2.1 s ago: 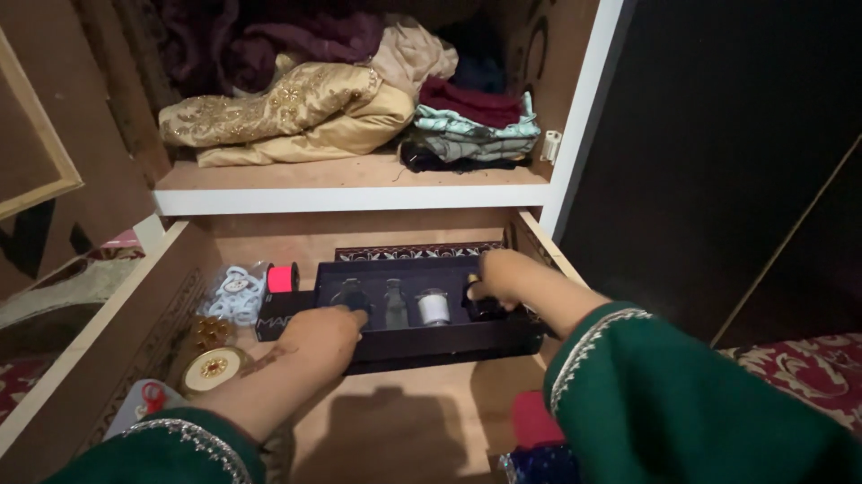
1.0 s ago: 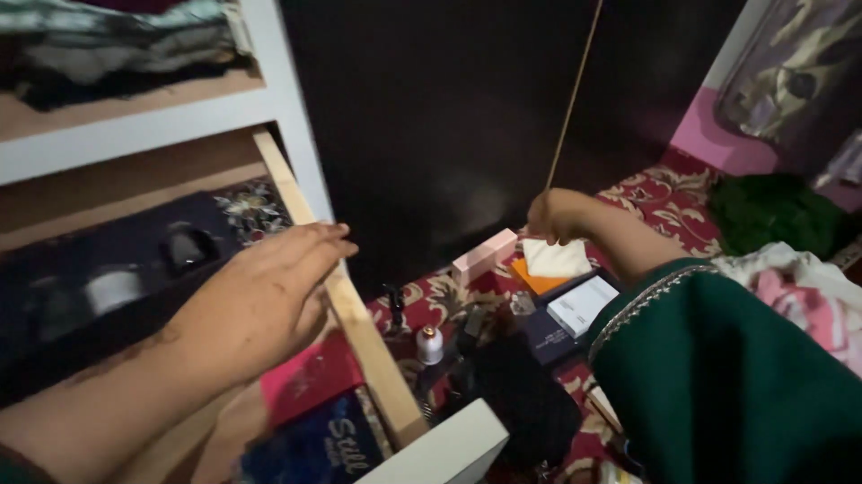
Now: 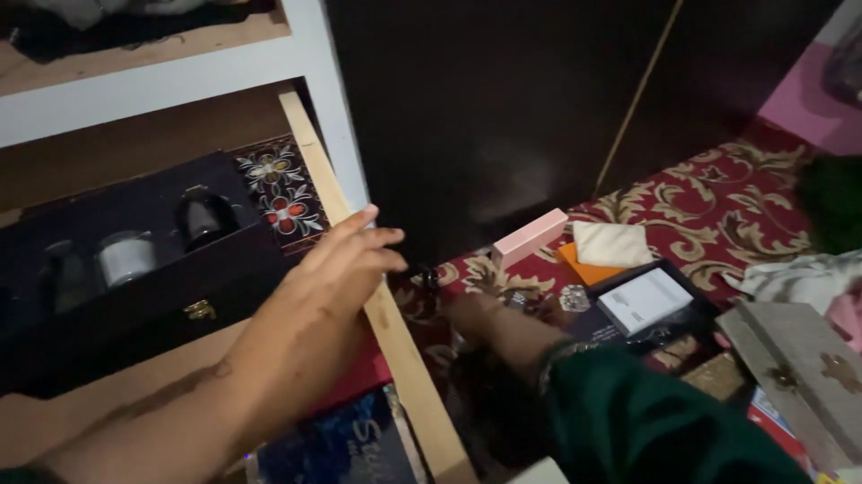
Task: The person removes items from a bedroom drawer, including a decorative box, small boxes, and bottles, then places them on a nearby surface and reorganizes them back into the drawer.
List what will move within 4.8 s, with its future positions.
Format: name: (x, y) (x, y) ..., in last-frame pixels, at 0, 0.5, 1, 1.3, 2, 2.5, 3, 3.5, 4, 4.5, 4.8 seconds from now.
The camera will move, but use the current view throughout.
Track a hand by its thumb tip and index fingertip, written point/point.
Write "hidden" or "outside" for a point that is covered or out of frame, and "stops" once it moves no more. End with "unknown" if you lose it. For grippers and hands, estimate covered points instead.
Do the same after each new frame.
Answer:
pale pink bottle with gold cap: (466, 341) (461, 344) (446, 127) outside outside outside outside outside outside outside outside
left hand: (362, 293)/(403, 279) (356, 276)/(411, 293) (337, 319)/(363, 261) (0, 312)/outside outside outside outside outside outside outside outside
right hand: (455, 319)/(451, 317) (462, 333)/(463, 327) (488, 86)/(490, 74) (48, 109)/(38, 92) outside outside outside outside outside outside outside

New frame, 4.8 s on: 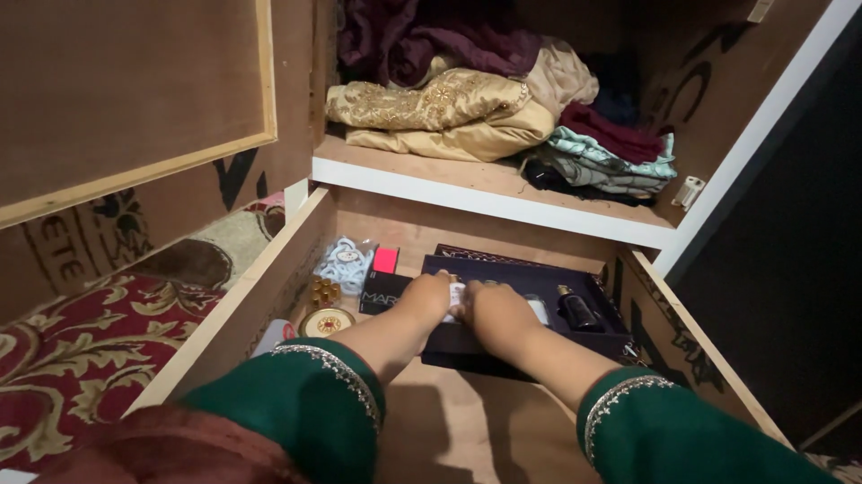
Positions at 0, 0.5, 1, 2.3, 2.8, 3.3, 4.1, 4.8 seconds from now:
slim dark purple bottle: hidden hidden hidden hidden (581, 429) (585, 437) (685, 422) (621, 276)
left hand: (449, 282)/(448, 299) (446, 270)/(451, 294) (498, 309)/(489, 288) (654, 397)/(642, 373) (664, 410)/(671, 380) (664, 414)/(655, 388) (695, 397)/(685, 374) (531, 288)/(550, 263)
right hand: (460, 308)/(473, 300) (475, 316)/(466, 307) (665, 290)/(649, 297) (669, 414)/(653, 397) (589, 449)/(584, 442) (581, 458)/(577, 442) (690, 413)/(688, 403) (647, 236)/(644, 231)

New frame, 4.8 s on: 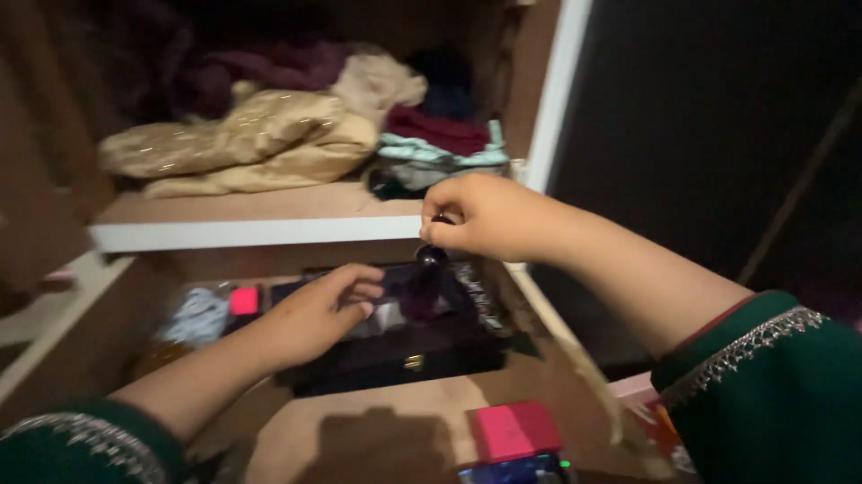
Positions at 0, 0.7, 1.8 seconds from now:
slim dark purple bottle: (424, 281) (351, 336) (333, 312)
left hand: (365, 310)/(382, 280) (357, 338)/(348, 309) (327, 310)/(328, 293)
right hand: (432, 238)/(437, 232) (371, 290)/(363, 277) (328, 355)/(351, 317)

